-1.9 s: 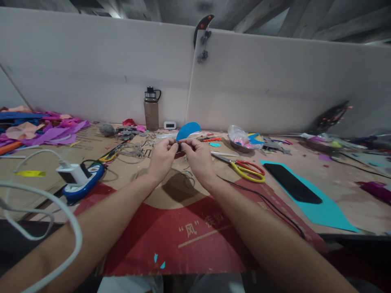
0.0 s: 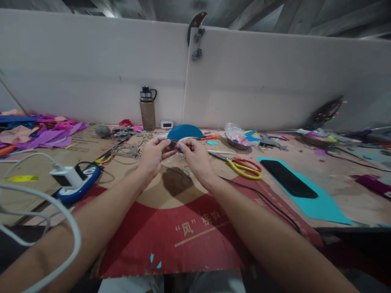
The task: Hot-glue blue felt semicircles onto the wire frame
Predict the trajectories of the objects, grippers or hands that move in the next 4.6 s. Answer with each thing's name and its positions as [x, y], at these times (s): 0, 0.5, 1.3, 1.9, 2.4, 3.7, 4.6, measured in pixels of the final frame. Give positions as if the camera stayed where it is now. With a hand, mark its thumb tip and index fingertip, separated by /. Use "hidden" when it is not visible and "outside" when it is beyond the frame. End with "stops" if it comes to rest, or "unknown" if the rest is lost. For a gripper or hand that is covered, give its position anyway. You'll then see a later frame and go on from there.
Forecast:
blue felt crescent with gray base and twine: [185, 132] [166, 124] [164, 131] [164, 133] [168, 133] [168, 132] [165, 130]
blue hot glue gun: hidden [190, 152] [207, 129] [196, 135] [185, 140] hidden [186, 140]
left hand: [171, 140]/[169, 141] [154, 132]/[153, 133] [155, 139]/[154, 140] [159, 140]/[159, 141] [162, 141]/[162, 142] [161, 138]/[160, 141] [157, 137]/[156, 140]
right hand: [181, 144]/[180, 147] [191, 147]/[193, 153] [202, 143]/[204, 137] unknown

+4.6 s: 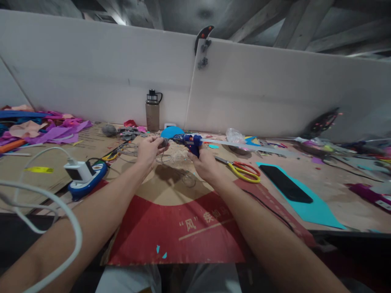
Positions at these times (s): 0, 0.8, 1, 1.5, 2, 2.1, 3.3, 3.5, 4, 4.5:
blue felt crescent with gray base and twine: [172, 132] [184, 137] [185, 137] [188, 134] [190, 135] [190, 135] [190, 135] [190, 134] [177, 134] [175, 132]
blue hot glue gun: [191, 142] [190, 147] [190, 149] [189, 153] stops
left hand: [164, 138]/[163, 140] [172, 142]/[174, 140] [173, 141]/[174, 140] [176, 140]/[173, 141] [177, 142]/[175, 142] [177, 142]/[175, 142] [181, 142]/[180, 144] [189, 147]/[184, 144] [185, 147]/[181, 149] [184, 146]/[180, 146]
right hand: [190, 152]/[190, 148] [181, 149]/[183, 149] [173, 147]/[175, 144] [185, 142]/[185, 144] [187, 142]/[186, 145] [187, 143]/[187, 145] [186, 143]/[186, 144] [187, 143]/[185, 145] [187, 146]/[183, 146] [190, 144]/[191, 145]

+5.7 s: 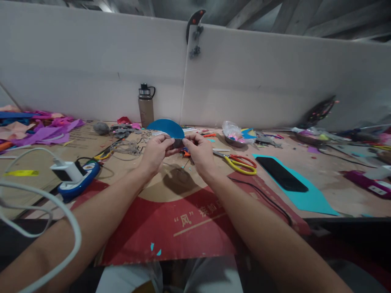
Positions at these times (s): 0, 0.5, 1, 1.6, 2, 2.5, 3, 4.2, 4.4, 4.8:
blue felt crescent with gray base and twine: [168, 127] [165, 127] [168, 127] [170, 127] [179, 130] [188, 128] stops
left hand: [177, 139]/[172, 141] [173, 139]/[168, 142] [174, 140]/[173, 139] [172, 139]/[173, 139] [181, 142]/[180, 140] [178, 140]/[180, 141] [178, 141]/[177, 141] [176, 139]/[175, 138] [174, 139]/[176, 138] [175, 138]/[178, 138]

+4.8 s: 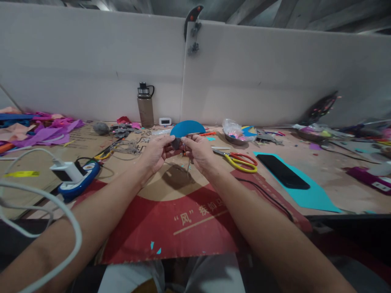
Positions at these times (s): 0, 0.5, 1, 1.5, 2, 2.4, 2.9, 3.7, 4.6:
blue felt crescent with gray base and twine: [186, 128] [188, 127] [190, 129] [173, 126] [172, 127] [162, 124] [143, 121] [138, 126] [147, 129]
blue hot glue gun: [178, 147] [178, 147] [178, 147] [178, 147] [178, 147] [178, 147] [178, 147] [178, 147] [187, 137]
left hand: [175, 137]/[178, 137] [174, 137]/[177, 137] [183, 148]/[178, 140] [181, 142]/[180, 143] [181, 141]/[181, 143] [169, 135]/[167, 137] [151, 130]/[149, 132] [144, 133]/[143, 131] [153, 137]/[153, 139]
right hand: [181, 137]/[183, 140] [183, 135]/[185, 139] [184, 137]/[185, 140] [181, 139]/[177, 142] [181, 139]/[177, 141] [179, 140]/[177, 141] [178, 150]/[180, 154] [157, 222]/[139, 202] unknown

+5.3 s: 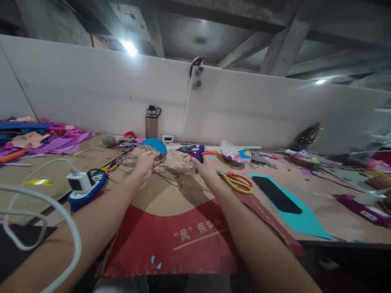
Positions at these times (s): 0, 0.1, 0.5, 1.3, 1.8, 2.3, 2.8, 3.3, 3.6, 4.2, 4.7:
blue hot glue gun: [195, 151] [196, 149] [190, 151] [188, 153] stops
right hand: [192, 158]/[194, 157] [192, 156]/[193, 155] [187, 160]/[186, 153] stops

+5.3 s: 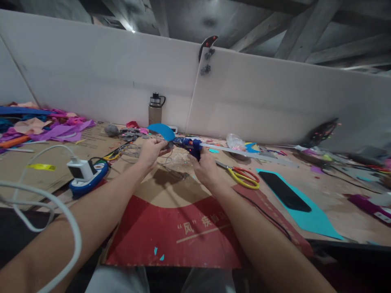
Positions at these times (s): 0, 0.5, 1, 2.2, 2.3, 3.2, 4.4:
blue felt crescent with gray base and twine: [162, 130] [159, 129] [164, 131] [160, 129] [163, 129] [169, 131] [176, 135]
blue hot glue gun: [191, 145] [193, 145] [191, 145] [199, 147] [198, 151] [200, 158] [200, 158]
left hand: [169, 141]/[167, 143] [168, 139]/[164, 142] [171, 142]/[167, 145] [166, 139]/[164, 140] [169, 140]/[166, 141] [173, 143]/[171, 143] [180, 147]/[176, 146]
right hand: [190, 154]/[192, 148] [191, 153]/[194, 148] [190, 154]/[192, 148] [195, 154]/[195, 153] [194, 157]/[195, 159] [177, 148]/[181, 147] [188, 149]/[191, 148]

